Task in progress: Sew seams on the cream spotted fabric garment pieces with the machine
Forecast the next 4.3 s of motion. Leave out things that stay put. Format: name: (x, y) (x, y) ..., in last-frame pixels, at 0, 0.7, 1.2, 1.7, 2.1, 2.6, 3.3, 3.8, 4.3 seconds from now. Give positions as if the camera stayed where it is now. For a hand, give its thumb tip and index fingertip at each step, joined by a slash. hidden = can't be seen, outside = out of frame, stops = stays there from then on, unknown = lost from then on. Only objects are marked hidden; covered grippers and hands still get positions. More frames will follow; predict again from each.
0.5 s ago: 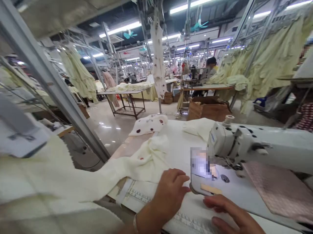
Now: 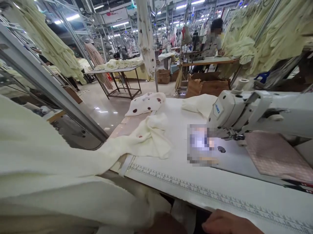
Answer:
cream spotted garment: (112, 159) (222, 185) (272, 198) (257, 201) (182, 172) (168, 158) (164, 156) (162, 151) (163, 148)
left hand: outside (229, 225)/(222, 158) (235, 162)/(234, 165) (246, 166)/(274, 164) (193, 88)/(195, 90) (192, 159)/(195, 153) (193, 151)/(194, 153) (198, 152)/(197, 152) (206, 172)/(206, 159)

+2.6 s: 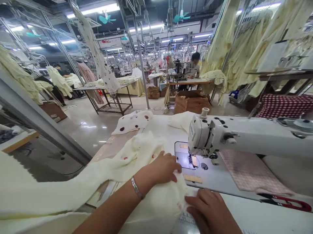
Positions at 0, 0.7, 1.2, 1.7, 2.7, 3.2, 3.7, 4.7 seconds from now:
cream spotted garment: (152, 182) (147, 179) (145, 174) (146, 171) (149, 162) (146, 155) (148, 165) (136, 169)
left hand: (176, 180)/(178, 173) (177, 171)/(178, 173) (181, 171)/(180, 172) (189, 194)/(188, 179) (190, 189)/(195, 182) (188, 165)/(187, 165) (185, 179)/(191, 173) (172, 188)/(172, 171)
right hand: (192, 205)/(187, 202) (184, 209)/(179, 215) (193, 211)/(184, 210) (198, 207)/(188, 206) (199, 190)/(192, 188) (195, 168)/(191, 167) (155, 200)/(146, 189) (200, 206)/(193, 208)

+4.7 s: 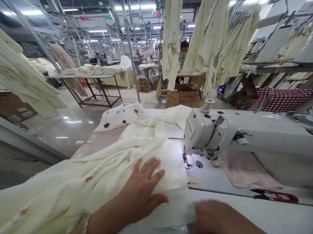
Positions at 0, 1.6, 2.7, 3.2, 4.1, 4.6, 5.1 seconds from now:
cream spotted garment: (122, 175) (129, 171) (130, 165) (136, 161) (160, 180) (164, 191) (165, 190)
left hand: (166, 196)/(165, 175) (184, 191)/(182, 183) (186, 178)/(188, 169) (180, 165)/(183, 164) (188, 189)/(188, 176) (186, 185)/(185, 174) (184, 175)/(186, 169)
right hand: (197, 215)/(189, 217) (203, 177)/(205, 183) (193, 158)/(196, 161) (197, 157)/(197, 155) (208, 170)/(200, 165) (196, 195)/(187, 176) (197, 189)/(191, 167)

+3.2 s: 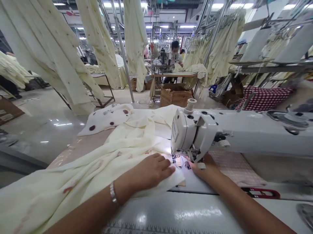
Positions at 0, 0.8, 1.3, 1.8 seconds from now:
cream spotted garment: (120, 166) (145, 185) (150, 197) (151, 195)
left hand: (167, 167)/(171, 166) (174, 193)/(175, 178) (172, 189)/(173, 176) (172, 178)/(174, 171)
right hand: (186, 157)/(186, 155) (195, 171)/(187, 166) (183, 198)/(175, 178) (184, 192)/(179, 169)

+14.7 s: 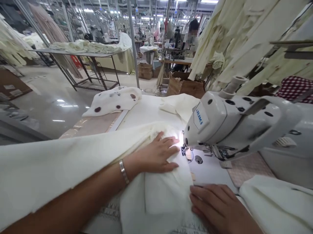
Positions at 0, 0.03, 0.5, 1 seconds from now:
cream spotted garment: (137, 166) (137, 168) (142, 144) (136, 186)
left hand: (178, 166)/(179, 153) (177, 161)/(179, 150) (172, 133)/(177, 124) (178, 158)/(175, 152)
right hand: (200, 205)/(192, 200) (198, 199)/(190, 195) (187, 168)/(182, 162) (201, 219)/(204, 204)

